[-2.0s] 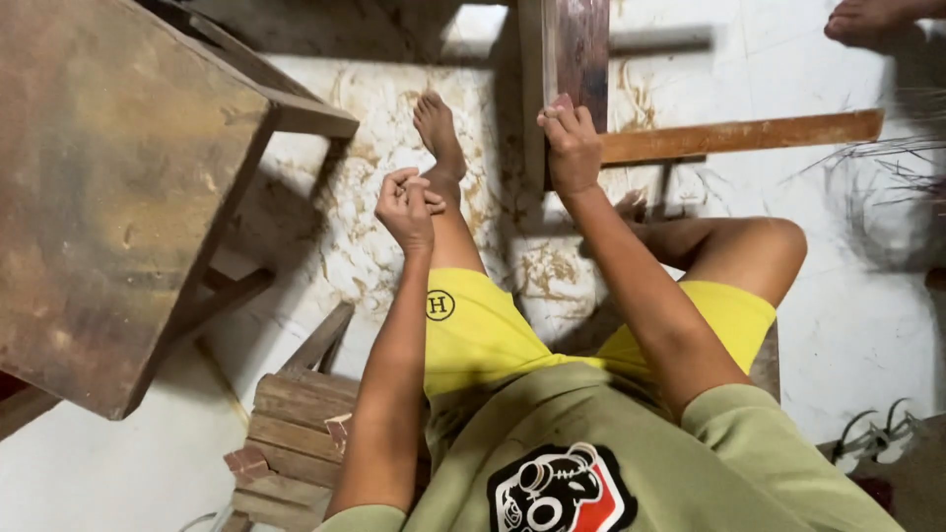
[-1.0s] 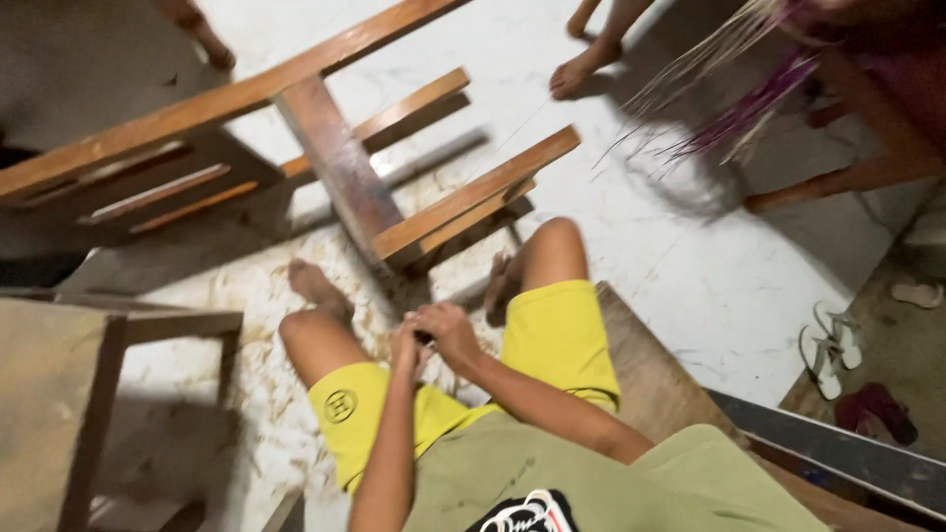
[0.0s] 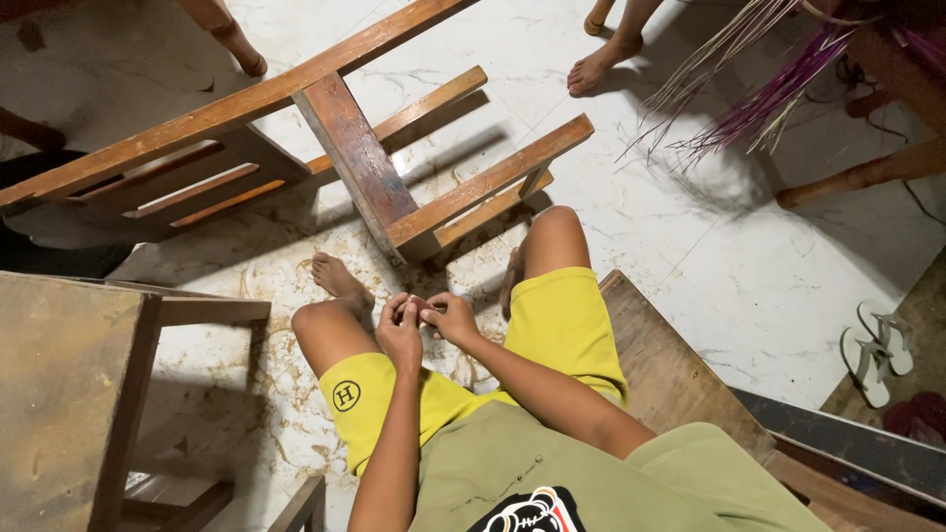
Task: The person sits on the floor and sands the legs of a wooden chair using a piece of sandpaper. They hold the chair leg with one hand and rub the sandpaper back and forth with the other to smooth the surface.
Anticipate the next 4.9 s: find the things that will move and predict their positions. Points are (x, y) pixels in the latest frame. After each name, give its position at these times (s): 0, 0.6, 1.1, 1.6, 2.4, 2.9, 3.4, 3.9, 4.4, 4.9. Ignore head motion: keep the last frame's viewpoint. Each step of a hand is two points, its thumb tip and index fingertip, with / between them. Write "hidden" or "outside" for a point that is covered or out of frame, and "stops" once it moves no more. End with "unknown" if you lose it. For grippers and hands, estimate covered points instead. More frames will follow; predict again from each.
folded piece of sandpaper: (420, 304) (423, 304) (441, 300) (428, 294) (390, 180) (374, 162) (402, 206) (383, 184) (374, 145) (395, 176)
varnished wooden chair: (359, 157) (359, 157) (359, 157) (359, 157) (333, 125) (323, 108) stops
left hand: (411, 306)/(403, 296) (415, 306)/(405, 298) (433, 301)/(426, 291) (421, 295)/(419, 286) (356, 188)/(355, 204) stops
right hand: (422, 313)/(426, 303) (424, 309)/(428, 306) (440, 303)/(448, 290) (429, 296)/(432, 290) (403, 171)/(405, 169) (380, 152)/(388, 158) (412, 211)/(410, 205) (394, 179)/(395, 178) (378, 144)/(383, 139) (398, 171)/(409, 175)

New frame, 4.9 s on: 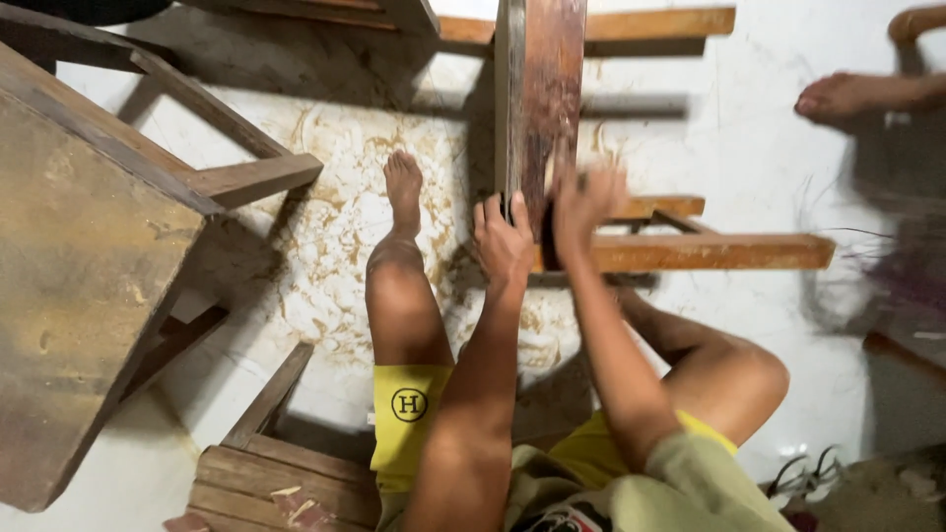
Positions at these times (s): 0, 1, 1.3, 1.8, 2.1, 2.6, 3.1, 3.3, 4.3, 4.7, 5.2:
folded piece of sandpaper: (554, 173) (554, 192) (557, 188) (555, 204) (550, 211) (558, 221) (563, 186) (555, 229) (535, 214) (532, 207) (535, 232)
right hand: (562, 169)/(572, 184) (575, 188)/(579, 202) (564, 188)/(573, 199) (567, 197)/(576, 212) (560, 197)/(566, 218) (567, 213)/(576, 225) (568, 181)/(579, 189) (567, 226)/(572, 237) (541, 222)/(544, 218) (541, 217)/(544, 218) (535, 234)/(543, 237)

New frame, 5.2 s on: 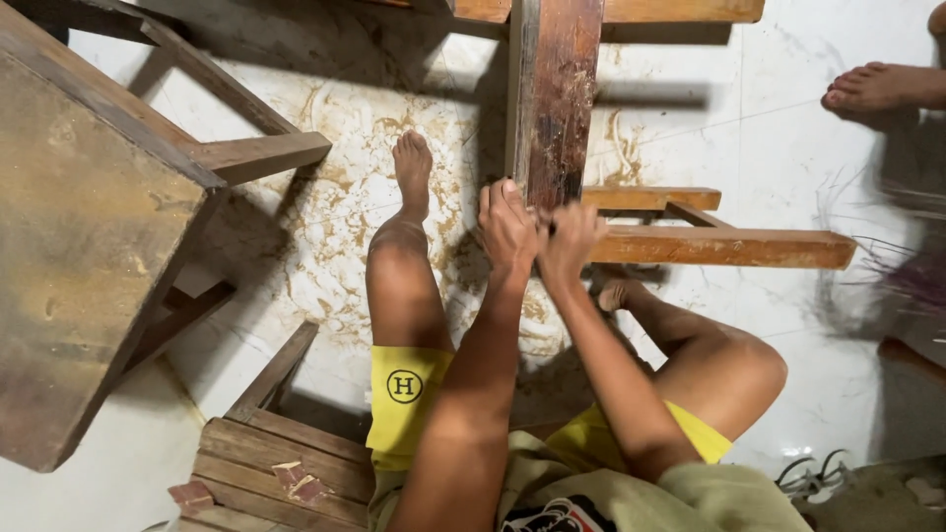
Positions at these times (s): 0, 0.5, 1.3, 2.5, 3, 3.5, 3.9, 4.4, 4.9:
folded piece of sandpaper: (542, 219) (542, 169) (539, 155) (539, 170) (541, 147) (542, 203) (543, 217) (536, 209) (539, 153)
right hand: (543, 221)/(550, 224) (549, 175)/(555, 175) (546, 167)/(553, 165) (546, 177)/(549, 178) (543, 153)/(553, 158) (547, 207)/(550, 213) (544, 218)/(551, 224) (541, 207)/(547, 218) (542, 160)/(547, 163)

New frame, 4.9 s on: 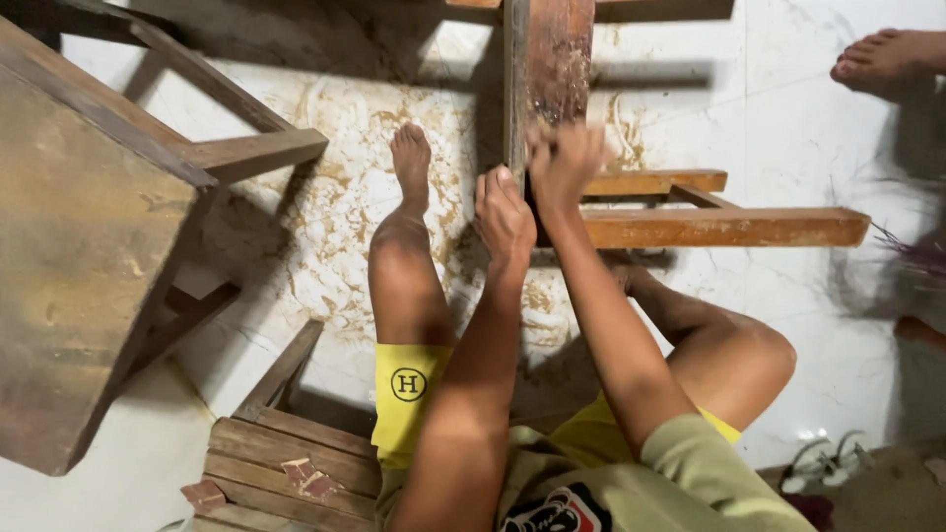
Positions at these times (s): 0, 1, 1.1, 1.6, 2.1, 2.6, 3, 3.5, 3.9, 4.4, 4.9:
folded piece of sandpaper: (538, 136) (541, 186) (537, 134) (537, 120) (541, 182) (546, 177) (544, 165) (551, 130) (557, 139) (554, 187) (545, 202)
right hand: (541, 143)/(547, 146) (540, 186)/(551, 197) (530, 138)/(546, 148) (537, 128)/(548, 132) (549, 188)/(552, 192) (549, 186)/(554, 187) (547, 172)/(555, 177) (556, 131)/(566, 132) (565, 142)/(571, 143) (570, 191)/(572, 199) (556, 207)/(562, 206)

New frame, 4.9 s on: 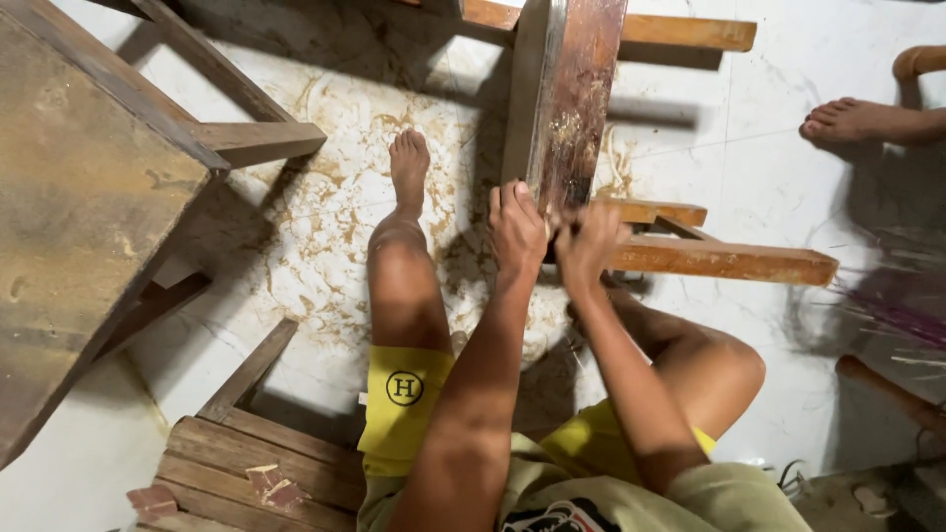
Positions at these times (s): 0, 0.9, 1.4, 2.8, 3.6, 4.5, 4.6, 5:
folded piece of sandpaper: (556, 220) (556, 168) (562, 129) (569, 190) (573, 197) (559, 212) (551, 225) (536, 265)
varnished wooden chair: (575, 100) (574, 97) (576, 95) (576, 76) (578, 81) (562, 112) (559, 127) (550, 167)
left hand: (515, 188)/(516, 182) (519, 188)/(516, 183) (517, 189)/(518, 184) (519, 178)/(524, 187) (521, 178)/(526, 188) (520, 238)/(503, 188) (511, 246)/(499, 201) (499, 287)/(488, 243)
right hand: (566, 227)/(573, 225) (563, 169)/(570, 174) (553, 128)/(568, 137) (582, 192)/(596, 178) (569, 218)/(580, 189) (544, 222)/(561, 206) (536, 233)/(554, 219) (524, 274)/(540, 260)

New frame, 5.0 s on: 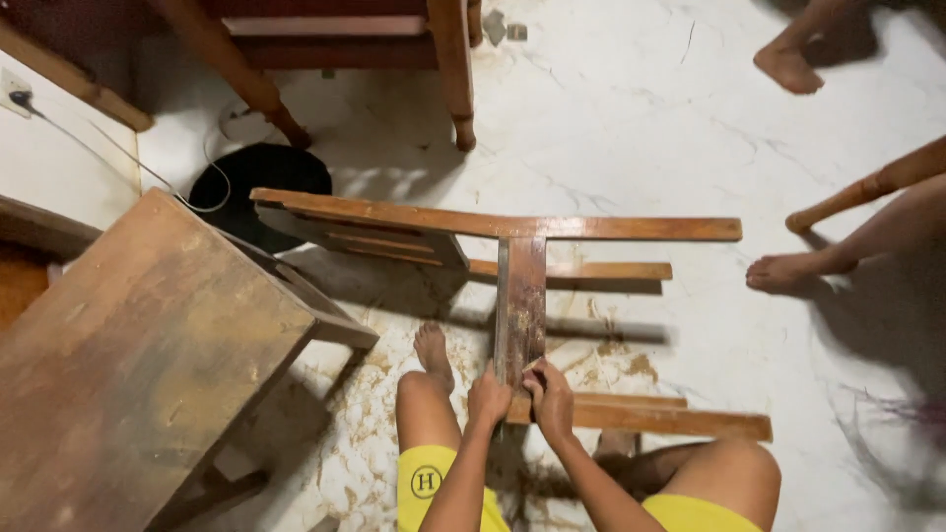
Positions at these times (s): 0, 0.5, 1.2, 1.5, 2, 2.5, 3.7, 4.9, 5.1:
folded piece of sandpaper: (531, 374) (529, 371) (537, 319) (542, 329) (540, 330) (538, 317) (536, 368) (541, 341) (541, 278)
left hand: (502, 388)/(491, 361) (496, 342)/(488, 346) (501, 319)/(491, 328) stops
right hand: (523, 383)/(533, 370) (522, 371)/(533, 371) (537, 316)/(542, 312) (534, 327)/(545, 317) (542, 322)/(550, 329) (544, 310)/(546, 316) (535, 370)/(546, 375) (542, 344)/(552, 343) (538, 290)/(545, 288)

